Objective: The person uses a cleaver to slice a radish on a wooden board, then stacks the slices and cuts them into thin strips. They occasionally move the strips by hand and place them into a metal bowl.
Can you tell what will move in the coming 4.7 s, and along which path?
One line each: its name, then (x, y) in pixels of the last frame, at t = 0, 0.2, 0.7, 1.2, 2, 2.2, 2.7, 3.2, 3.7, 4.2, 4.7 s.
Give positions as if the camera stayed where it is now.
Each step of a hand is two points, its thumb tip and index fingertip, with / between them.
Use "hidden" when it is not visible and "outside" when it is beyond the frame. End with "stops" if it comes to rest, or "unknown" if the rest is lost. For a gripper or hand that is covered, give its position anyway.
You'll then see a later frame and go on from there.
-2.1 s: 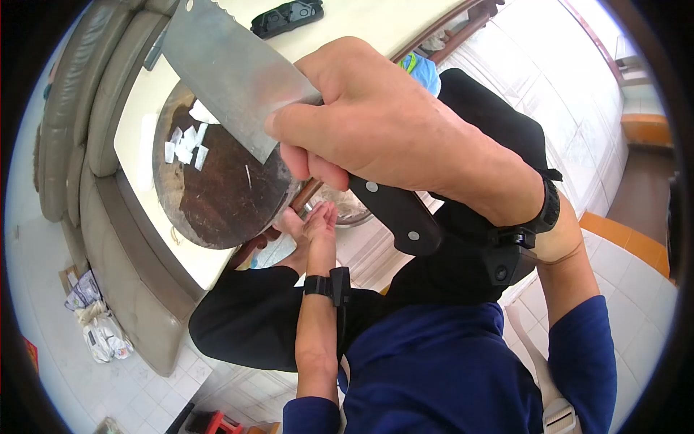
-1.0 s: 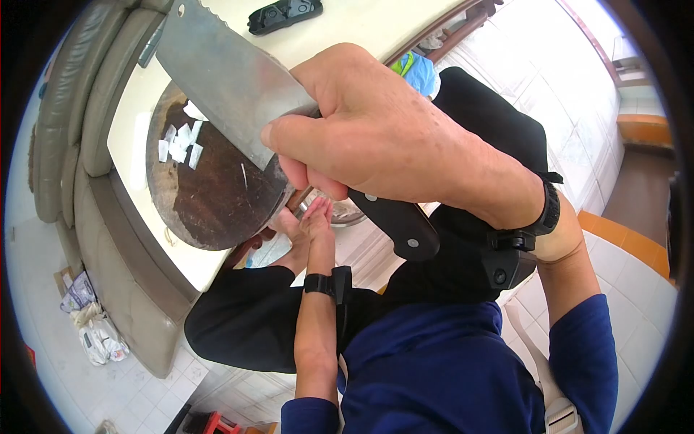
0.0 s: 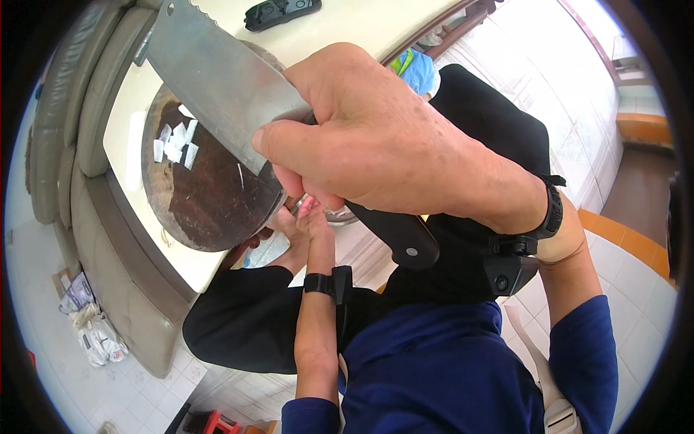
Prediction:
steel cleaver with black handle: (262, 117) (262, 115) (262, 109) (267, 49) (269, 61) (274, 61) (260, 74) (227, 59) (153, 72) (158, 86) (150, 120)
thin radish strip: (241, 177) (241, 177) (241, 177) (241, 177) (301, 207) hidden hidden hidden hidden hidden hidden
rectangular radish slice: (191, 156) (191, 156) (191, 156) (191, 156) (191, 156) (191, 156) (191, 156) (191, 156) (175, 163) (194, 162) (194, 162)
left hand: (343, 183)/(341, 174) (344, 187)/(343, 179) (354, 189)/(354, 180) (327, 232)/(328, 221) (291, 217)/(287, 216) (317, 223)/(314, 224) (314, 219)/(310, 214) (175, 181)/(174, 178) (176, 146)/(164, 129) (196, 192)/(187, 189) (164, 150)/(156, 137)
right hand: (288, 143)/(315, 160) (289, 144)/(316, 165) (286, 135)/(304, 159) (267, 80)/(314, 127) (270, 90)/(313, 140) (301, 104)/(316, 140) (287, 112)/(299, 147) (236, 94)/(267, 134) (169, 92)/(194, 137) (173, 104)/(191, 135) (165, 133)/(190, 162)

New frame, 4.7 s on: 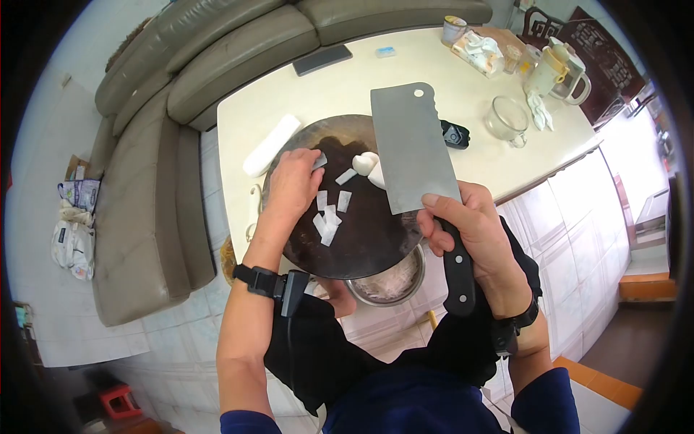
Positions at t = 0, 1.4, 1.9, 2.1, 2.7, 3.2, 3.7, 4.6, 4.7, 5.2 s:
steel cleaver with black handle: (420, 179) (428, 199) (433, 201) (430, 203) (438, 203) (444, 201) (442, 203) stops
square white radish slice: (320, 162) (376, 242) (376, 242) (377, 246) (377, 231) stops
translucent radish slice: hidden (371, 221) (354, 252) (355, 252) (357, 253) (360, 252) (366, 246) stops
left hand: (316, 169)/(316, 154) (364, 224)/(363, 219) (348, 258)/(347, 239) (373, 255)/(383, 236) (350, 236)/(347, 219) (344, 265)/(355, 252) (352, 261)/(364, 251) (358, 262)/(372, 257) (359, 262)/(370, 255) (303, 214)/(305, 202)
right hand: (429, 197)/(430, 221) (433, 222)/(433, 240) (439, 226)/(439, 247) (436, 226)/(435, 244) (445, 228)/(442, 247) (451, 223)/(448, 244) (448, 226)/(447, 248) stops

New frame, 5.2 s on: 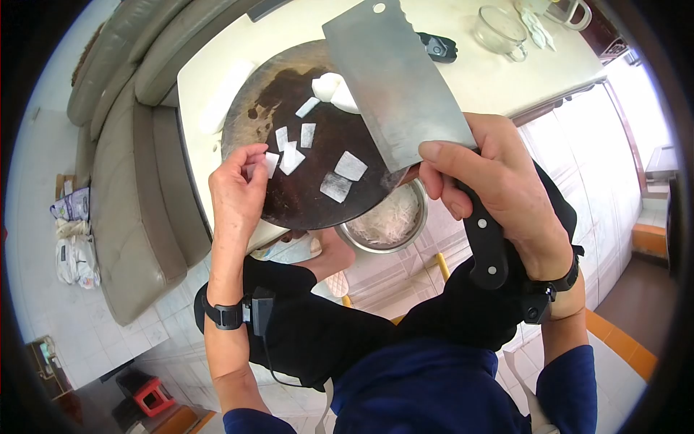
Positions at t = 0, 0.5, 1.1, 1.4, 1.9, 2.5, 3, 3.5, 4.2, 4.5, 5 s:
steel cleaver with black handle: (415, 115) (413, 115) (416, 117) (413, 119) (415, 118) (420, 113) (436, 111) (444, 113) (448, 112) (441, 116) (421, 135)
wide white radish slice: (291, 159) (290, 156) (273, 153) (269, 158) (277, 166) (315, 174) (374, 146) (364, 145) (374, 143) (372, 143) (367, 146)
left hand: (261, 161)/(262, 147) (290, 165)/(288, 146) (261, 152)/(267, 138) (254, 160)/(269, 146) (268, 174)/(273, 159) (301, 176)/(302, 170) (361, 143)/(363, 141) (349, 144)/(349, 136) (370, 191)/(375, 152) (373, 211)/(377, 148) (374, 210)/(373, 148)
right hand: (430, 149)/(434, 182) (428, 149)/(431, 179) (428, 154)/(429, 182) (429, 154)/(431, 184) (428, 155)/(431, 184) (436, 149)/(438, 180) (451, 143)/(452, 174) (461, 148)/(461, 178) (464, 150)/(465, 184) (458, 157)/(463, 188) (441, 178)/(445, 193)

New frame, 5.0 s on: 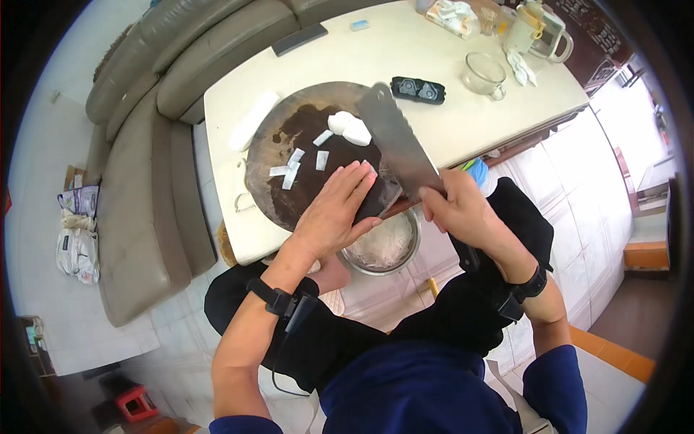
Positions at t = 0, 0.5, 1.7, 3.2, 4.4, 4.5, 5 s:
steel cleaver with black handle: (410, 161) (405, 193) (381, 184) (390, 196) (381, 194) stops
left hand: (373, 222)/(375, 172) (378, 223)/(373, 173) (377, 222)/(366, 183) (378, 221)/(370, 184) (376, 220)/(366, 185) stops
right hand: (424, 192)/(428, 204) (440, 238)/(448, 234) (415, 234)/(417, 223) (427, 246)/(428, 235) (416, 239)/(412, 231) (410, 239)/(406, 230) (412, 241)/(411, 235)

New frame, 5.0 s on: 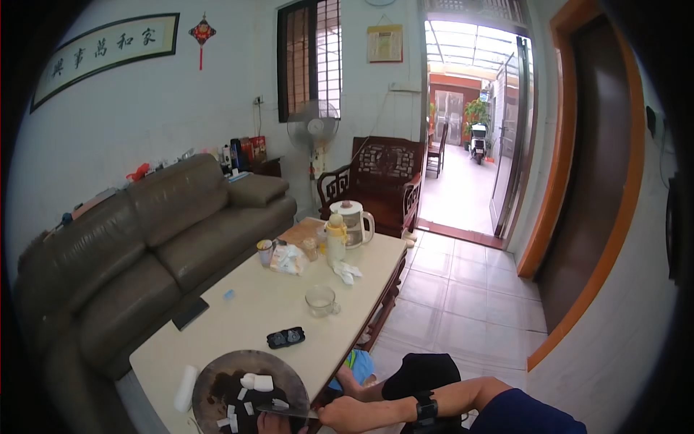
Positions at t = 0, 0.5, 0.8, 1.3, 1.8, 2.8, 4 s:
right hand: (334, 426)/(331, 424) (330, 416)/(334, 414) (334, 411)/(335, 408) (336, 421)/(333, 418) (343, 419)/(337, 414) (328, 419)/(325, 415) (334, 415)/(330, 413)

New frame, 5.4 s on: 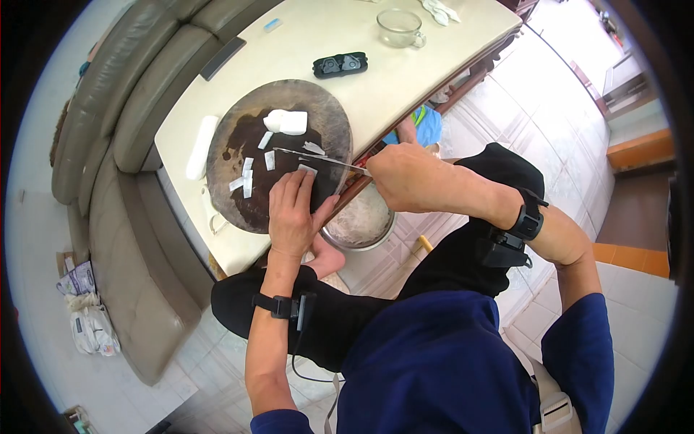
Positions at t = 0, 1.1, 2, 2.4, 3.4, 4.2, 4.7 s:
steel cleaver with black handle: (336, 164) (329, 177) (310, 180) (321, 183) (305, 178) stops
left hand: (330, 198)/(312, 172) (331, 197)/(309, 177) (330, 200)/(310, 179) (328, 200)/(310, 181) stops
right hand: (392, 187)/(387, 183) (388, 208)/(382, 201) (356, 210)/(353, 208) (372, 211)/(369, 206) (350, 209)/(349, 207) (360, 214)/(360, 210) (357, 206)/(356, 204)

